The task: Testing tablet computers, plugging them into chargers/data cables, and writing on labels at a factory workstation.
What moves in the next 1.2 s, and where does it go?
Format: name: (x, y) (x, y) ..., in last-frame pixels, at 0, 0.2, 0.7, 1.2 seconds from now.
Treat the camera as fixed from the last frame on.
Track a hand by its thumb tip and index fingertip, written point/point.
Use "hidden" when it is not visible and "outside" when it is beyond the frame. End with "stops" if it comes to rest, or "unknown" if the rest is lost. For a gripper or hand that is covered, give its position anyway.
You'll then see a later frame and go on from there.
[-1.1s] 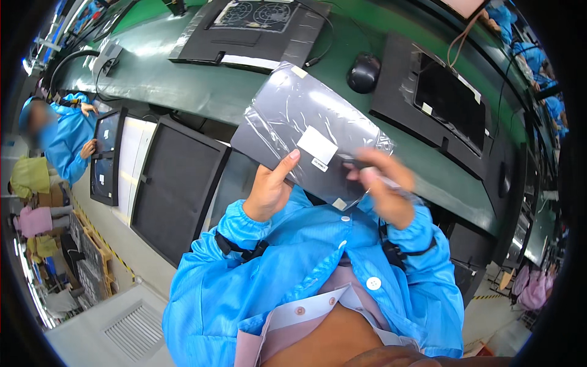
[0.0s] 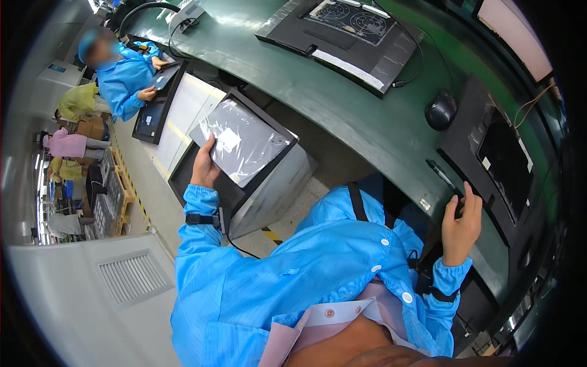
plastic-wrapped grey tablet with white label: (242, 139) (239, 139) (244, 132) (260, 131)
black pen: (446, 179) (439, 181) (431, 160) (431, 160)
left hand: (213, 134)/(224, 131) (214, 135)/(222, 132) (283, 147)/(272, 125) (294, 127)/(293, 117)
right hand: (457, 200)/(465, 186) (454, 197)/(461, 186) (460, 191)/(465, 185) (537, 273)/(532, 276)

